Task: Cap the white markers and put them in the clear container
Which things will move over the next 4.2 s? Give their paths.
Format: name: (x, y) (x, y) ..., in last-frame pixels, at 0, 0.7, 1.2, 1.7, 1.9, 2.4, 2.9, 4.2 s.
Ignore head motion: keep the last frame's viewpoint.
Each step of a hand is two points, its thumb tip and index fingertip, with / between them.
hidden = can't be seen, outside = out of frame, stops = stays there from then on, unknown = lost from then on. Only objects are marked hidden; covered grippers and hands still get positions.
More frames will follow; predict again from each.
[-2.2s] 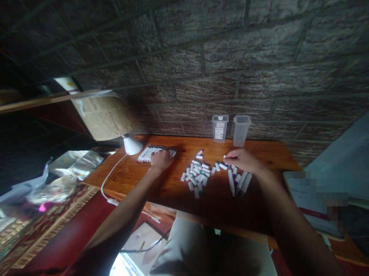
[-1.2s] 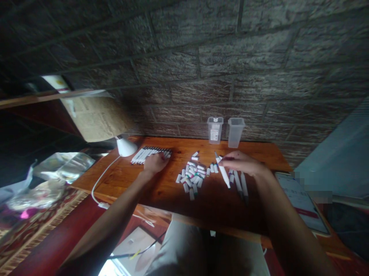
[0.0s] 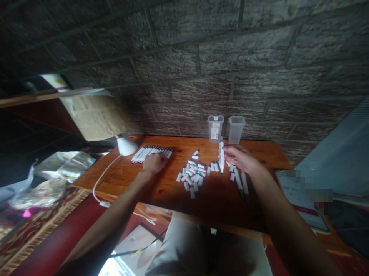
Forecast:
white marker: (221, 156) (212, 158) (212, 151) (171, 153) (172, 156) (171, 155) (168, 155) hidden
left hand: (167, 159)/(163, 161) (192, 154)/(190, 158) (208, 159)/(209, 159) (169, 159)/(167, 160) (171, 161)/(167, 161) (169, 157)/(167, 159) (167, 156)/(164, 159) (169, 157)/(169, 156)
right hand: (223, 149)/(226, 156) (214, 151)/(214, 155) (215, 148)/(213, 151) (212, 152)/(211, 155) (213, 153)/(211, 156) (213, 152)/(211, 156) (212, 153)/(211, 156) (239, 178)/(239, 180)

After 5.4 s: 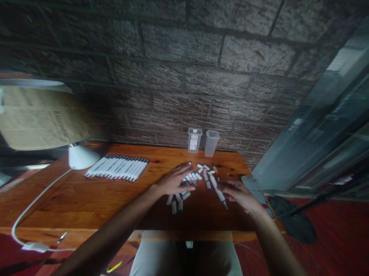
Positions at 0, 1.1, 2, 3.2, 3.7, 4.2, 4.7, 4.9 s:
white marker: (220, 194) (233, 192) hidden (207, 160) (183, 166) (183, 169) (162, 169) (151, 174)
pile of white marker caps: (184, 188) (196, 179) (199, 176) (194, 180) stops
left hand: (192, 189)/(195, 171) (199, 200)/(194, 168) (198, 193)/(198, 165) (177, 168)/(179, 165) (178, 166)/(180, 170) (182, 173)/(183, 171) (163, 175)/(164, 174) (150, 178)/(147, 179)
right hand: (218, 187)/(215, 188) (235, 191)/(230, 190) unknown

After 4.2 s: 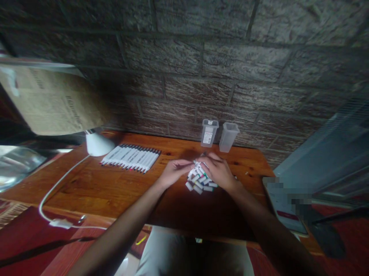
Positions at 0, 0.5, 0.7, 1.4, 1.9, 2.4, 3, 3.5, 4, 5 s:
white marker: (196, 163) (174, 162) (162, 166) (158, 160) (159, 158) (159, 158) (159, 160) (159, 159) (158, 159) (156, 162)
white marker: (240, 193) (240, 193) (240, 193) (241, 195) (242, 185) (238, 173) (231, 166) (226, 162) (229, 158) (213, 164)
left hand: (195, 168)/(196, 165) (174, 168)/(175, 166) (161, 170)/(158, 170) (156, 162)/(153, 162) (157, 161)/(153, 161) (158, 162)/(157, 162) (157, 163)/(153, 165) (157, 164)/(154, 166) (157, 164)/(154, 163) (193, 161)/(193, 165)
right hand: (202, 164)/(197, 163) (217, 158)/(216, 153) (222, 157)/(220, 156) (231, 186)/(239, 186) (235, 175)/(241, 181) (234, 168)/(234, 170) (228, 164)/(223, 164) (224, 162)/(220, 159) (226, 159)/(222, 155) (215, 163)/(210, 160)

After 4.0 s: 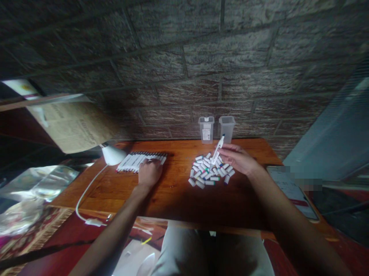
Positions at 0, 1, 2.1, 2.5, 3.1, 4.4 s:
white marker: (218, 150) (205, 158) (204, 155) (194, 163) (171, 164) (161, 166)
row of uncapped white markers: (140, 162) (140, 162) (140, 162) (140, 162) (140, 162) (147, 164)
left hand: (162, 165)/(160, 165) (190, 159)/(192, 162) (183, 153)/(186, 157) (200, 160)/(203, 161) (171, 167)/(172, 168) (125, 162)/(125, 161)
right hand: (219, 152)/(217, 149) (211, 158)/(205, 155) (214, 154)/(208, 149) (208, 161)/(200, 159) (206, 161)/(202, 154) (211, 159)/(209, 156)

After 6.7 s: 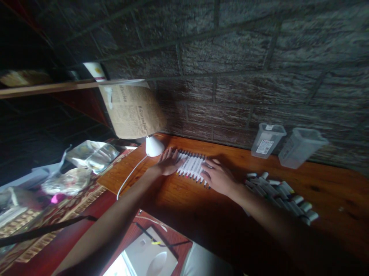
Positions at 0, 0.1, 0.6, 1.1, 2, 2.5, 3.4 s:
left hand: (185, 161)/(177, 151) (186, 162)/(179, 151) (188, 166)/(183, 154) (239, 109)/(238, 115) (219, 172)/(212, 160) unknown
right hand: (202, 174)/(201, 168) (202, 173)/(201, 168) (231, 171)/(228, 163) (316, 161)/(300, 170) (303, 176)/(295, 185) (303, 176)/(294, 182) (300, 177)/(294, 185)

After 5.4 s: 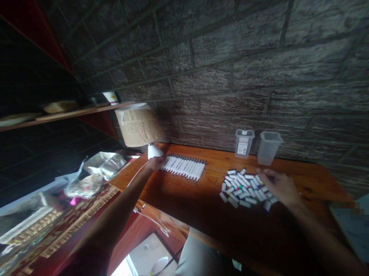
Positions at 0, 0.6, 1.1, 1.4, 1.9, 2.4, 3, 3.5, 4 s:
right hand: (259, 171)/(260, 179) (259, 171)/(259, 178) (259, 171)/(259, 178) (259, 171)/(259, 179) (259, 171)/(260, 180) (259, 171)/(259, 179) (260, 170)/(259, 178) (254, 172)/(250, 170) (249, 171)/(243, 168)

